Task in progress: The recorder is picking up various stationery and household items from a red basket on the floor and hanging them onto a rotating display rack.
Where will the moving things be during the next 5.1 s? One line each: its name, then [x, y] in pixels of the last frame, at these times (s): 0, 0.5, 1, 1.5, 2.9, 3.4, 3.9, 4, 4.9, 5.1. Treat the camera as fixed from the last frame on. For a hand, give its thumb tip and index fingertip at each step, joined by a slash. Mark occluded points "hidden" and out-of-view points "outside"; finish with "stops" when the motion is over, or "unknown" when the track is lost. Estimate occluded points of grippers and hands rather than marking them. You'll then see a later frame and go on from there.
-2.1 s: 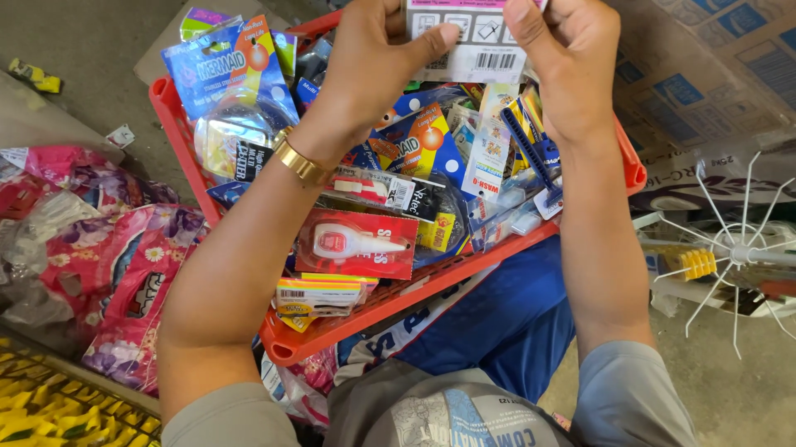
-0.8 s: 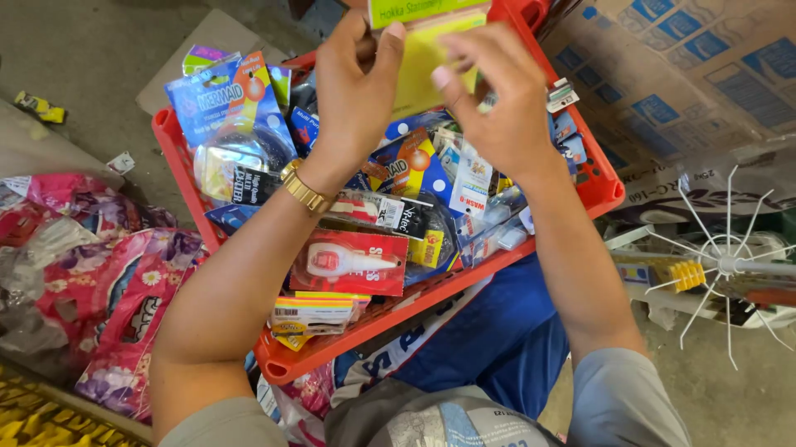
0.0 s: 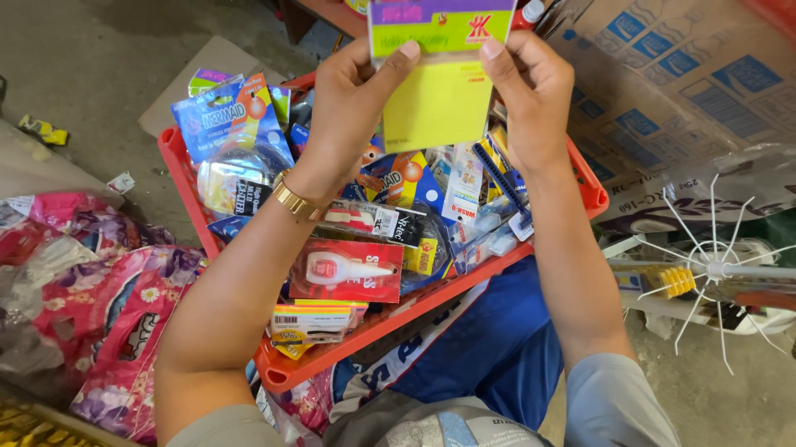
yellow Hokka sticky note pack with green and purple header: [439, 75] [451, 91] [713, 196] outside outside outside outside stops
left hand: [409, 52]/[418, 57] [461, 62]/[460, 58] outside outside outside outside outside outside [471, 135]/[467, 129] [463, 135]/[458, 125]
right hand: [493, 48]/[480, 54] [505, 79]/[497, 67] outside outside outside outside outside outside [517, 174]/[515, 169] [505, 203]/[506, 202]

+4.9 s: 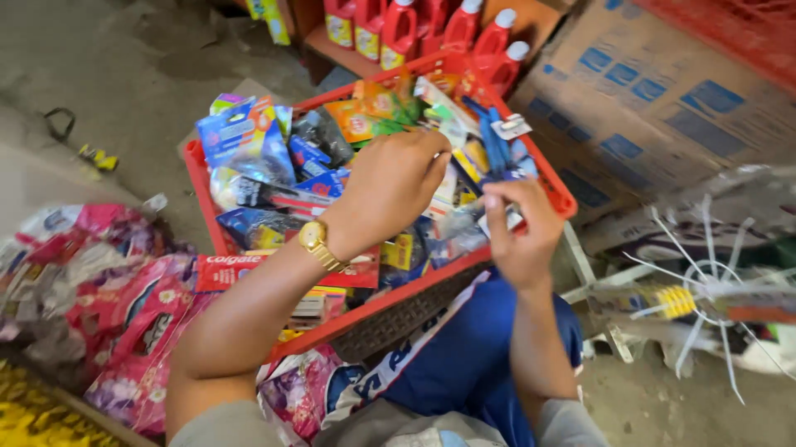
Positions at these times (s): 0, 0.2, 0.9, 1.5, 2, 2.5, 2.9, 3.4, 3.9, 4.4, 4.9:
orange Stick Note pack with yellow header: [470, 161] [470, 161] [470, 161] [498, 166] [527, 175] [532, 185] [540, 208] [579, 215] [747, 286] outside outside
left hand: [446, 160]/[443, 155] [443, 162]/[440, 154] [473, 171]/[473, 163] [474, 165]/[491, 149] [499, 155]/[517, 123] [516, 170]/[511, 161] [546, 202]/[562, 179] [557, 206]/[557, 197] outside outside outside
right hand: [493, 197]/[491, 192] [487, 225]/[487, 223] [528, 220]/[531, 215] [507, 178]/[518, 156] [516, 201]/[533, 179] [588, 213]/[564, 207] [583, 275]/[553, 175] [559, 246]/[662, 203] outside outside outside

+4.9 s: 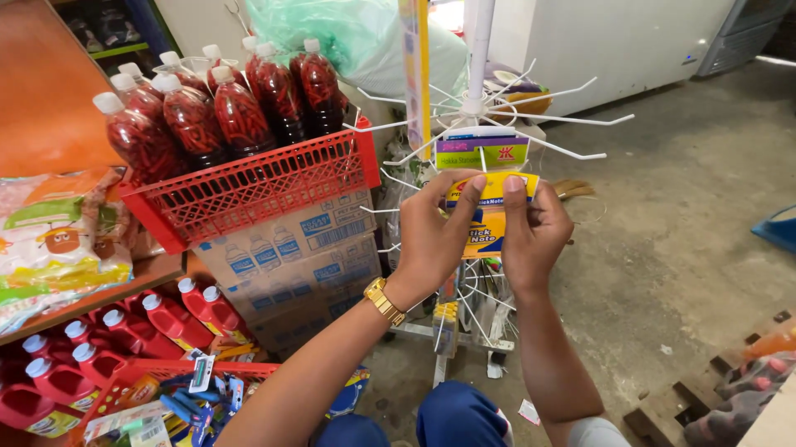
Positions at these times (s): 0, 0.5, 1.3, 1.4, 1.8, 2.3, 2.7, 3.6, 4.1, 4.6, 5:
orange Stick Note pack with yellow header: [490, 215] [483, 206] [488, 188] [489, 189] [475, 179] stops
left hand: [481, 182]/[479, 176] [471, 184]/[457, 175] [467, 174]/[443, 164] [468, 176]/[443, 165] [454, 207]/[432, 190] [277, 350]/[266, 341] outside outside outside outside outside
right hand: [515, 182]/[504, 189] [506, 187]/[522, 172] [493, 192]/[506, 169] [492, 195]/[507, 170] [488, 213]/[529, 184] [509, 270]/[500, 267] [241, 403]/[239, 401] outside/[208, 442] outside outside/[177, 445] outside

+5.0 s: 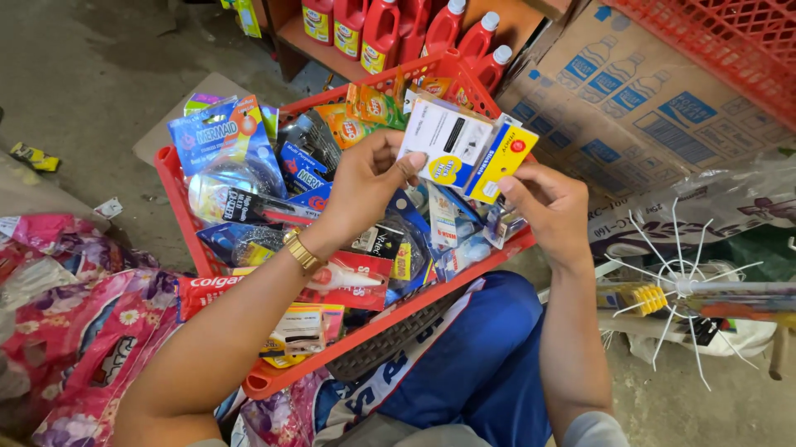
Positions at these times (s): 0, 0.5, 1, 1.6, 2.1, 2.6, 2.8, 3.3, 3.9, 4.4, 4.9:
yellow and blue Stick Note pack: [465, 149] [475, 180] [473, 188] [535, 232] outside outside outside outside outside outside outside
left hand: [421, 158]/[421, 149] [463, 215]/[471, 152] [463, 202]/[463, 187] [525, 222]/[528, 208] outside outside outside outside outside outside outside
right hand: [503, 188]/[503, 179] [502, 175]/[491, 170] [506, 175]/[496, 160] [579, 233]/[576, 221] outside outside outside outside outside outside outside

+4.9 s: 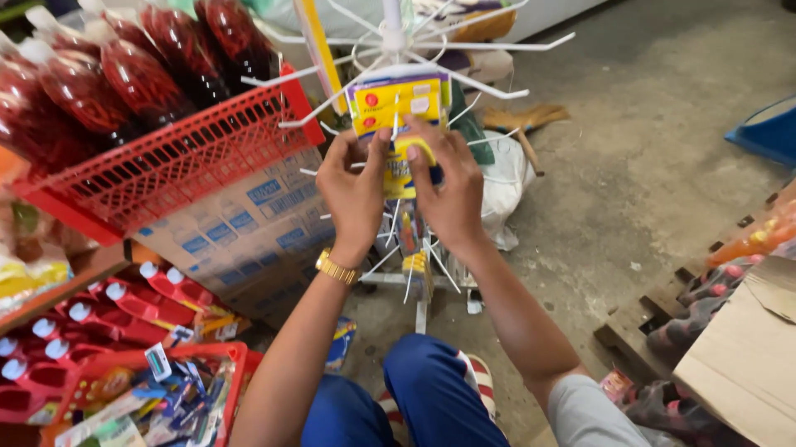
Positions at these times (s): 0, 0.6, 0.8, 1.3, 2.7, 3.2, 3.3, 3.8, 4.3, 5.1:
yellow and blue Stick Note pack: [400, 151] [399, 133] [401, 128] [392, 105] stops
white toothbrush pack with red lettering: [106, 411] [106, 411] [106, 411] [106, 411] [106, 411] [106, 411] [106, 411] outside outside outside
left hand: [384, 135]/[378, 140] [388, 121]/[365, 124] [388, 118]/[366, 128] [387, 160]/[373, 161] outside outside outside outside outside outside
right hand: [412, 149]/[412, 117] [408, 140]/[415, 107] [406, 146]/[416, 106] [416, 173]/[435, 133] [171, 446]/outside outside outside/[130, 445] outside outside outside

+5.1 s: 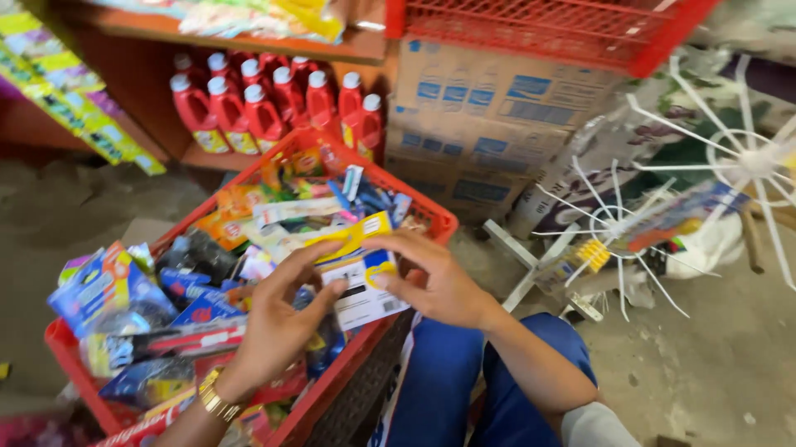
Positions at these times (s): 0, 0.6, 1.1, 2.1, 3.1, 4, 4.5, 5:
Stick Note pack with white back and yellow heart: [357, 271] outside outside outside outside outside outside hidden
left hand: [344, 291]/[340, 247] [750, 154]/[780, 143] outside outside outside outside [756, 152]/outside [436, 187]/[447, 172]
right hand: [381, 279]/[370, 245] [723, 204]/[779, 164] outside outside outside outside outside [532, 167]/[531, 173]

